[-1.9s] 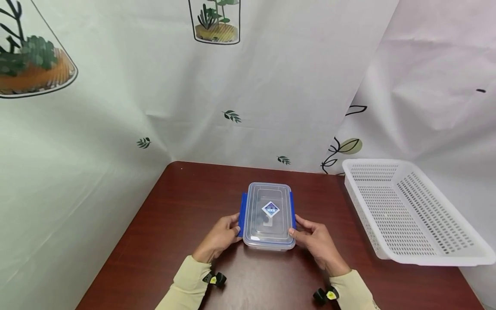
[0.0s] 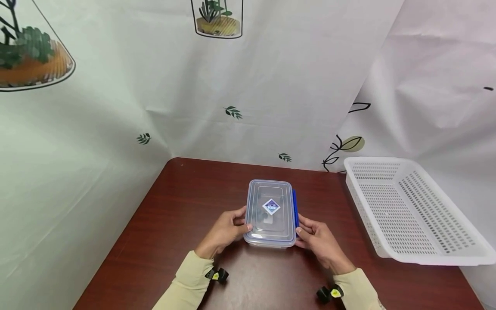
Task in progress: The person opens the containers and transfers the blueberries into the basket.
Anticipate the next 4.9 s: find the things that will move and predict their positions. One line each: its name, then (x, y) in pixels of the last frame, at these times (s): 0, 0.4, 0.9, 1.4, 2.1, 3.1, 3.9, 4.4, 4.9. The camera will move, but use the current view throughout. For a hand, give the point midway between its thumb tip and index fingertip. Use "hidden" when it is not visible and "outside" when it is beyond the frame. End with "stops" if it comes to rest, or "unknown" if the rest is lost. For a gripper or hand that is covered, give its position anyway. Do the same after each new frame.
clear plastic lid with diamond label: (270, 211) (270, 211) (270, 211) (272, 213) (273, 212) (259, 205) (212, 202) (205, 214) (204, 217)
left hand: (247, 220) (247, 219) (246, 220) (248, 222) (248, 219) (233, 212) (184, 210) (175, 220) (175, 223)
right hand: (293, 224) (294, 224) (295, 225) (297, 223) (295, 221) (281, 215) (223, 209) (213, 222) (212, 228)

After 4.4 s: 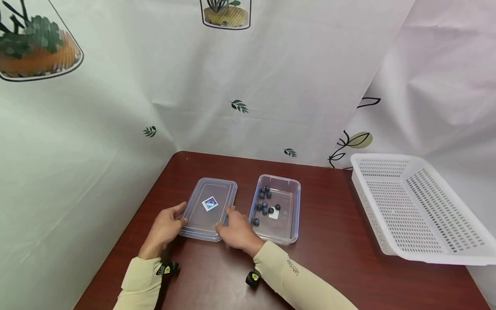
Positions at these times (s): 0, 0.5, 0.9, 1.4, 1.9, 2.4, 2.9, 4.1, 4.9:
blueberry: (277, 207) (277, 207) (277, 207) (277, 207) (277, 207) (277, 207) (277, 207) hidden (325, 184)
left hand: (180, 212) (180, 216) (180, 215) (187, 205) (228, 205) (247, 217) stops
right hand: (217, 215) (216, 222) (217, 221) (218, 216) (241, 208) (273, 198) (271, 201) (273, 201) (325, 182)

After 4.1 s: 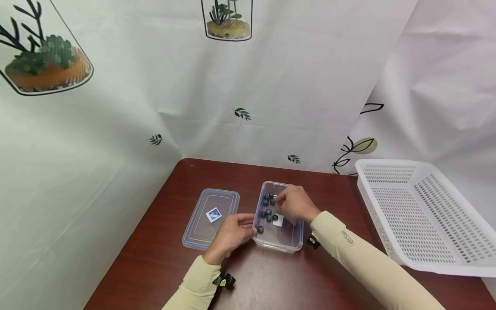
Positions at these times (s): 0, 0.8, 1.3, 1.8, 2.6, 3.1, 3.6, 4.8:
blueberry: hidden (329, 190) (397, 208) (407, 228) (387, 222) (387, 222) hidden hidden
right hand: (277, 208) (329, 188) (400, 206) (410, 226) (408, 226) (384, 196) (316, 195) (270, 217)

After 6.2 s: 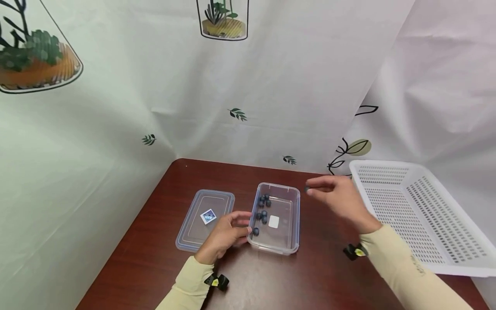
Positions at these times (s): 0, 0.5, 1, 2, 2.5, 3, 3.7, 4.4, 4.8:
blueberry: (307, 189) (383, 191) (389, 217) hidden hidden hidden hidden hidden hidden
blueberry: (256, 232) (256, 232) (256, 232) (256, 232) (256, 232) (256, 232) (256, 232) (255, 233) (265, 219)
right hand: (306, 189) (386, 191) (391, 218) (388, 207) (326, 199) (273, 213) (251, 235) (250, 238) (261, 219)

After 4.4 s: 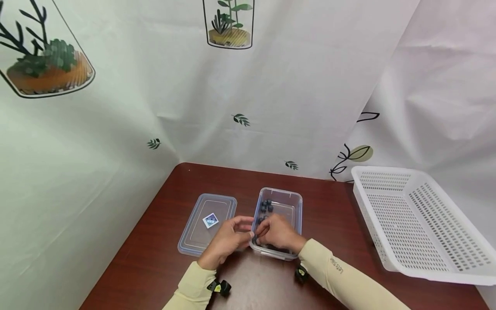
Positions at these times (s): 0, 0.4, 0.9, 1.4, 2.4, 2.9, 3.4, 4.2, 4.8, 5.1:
blueberry: (257, 237) (267, 223) (305, 202) (358, 197) hidden hidden hidden hidden hidden hidden
right hand: (252, 242) (263, 223) (304, 202) (358, 197) (391, 231) (387, 214) (343, 195) (277, 210) (263, 224) (261, 227)

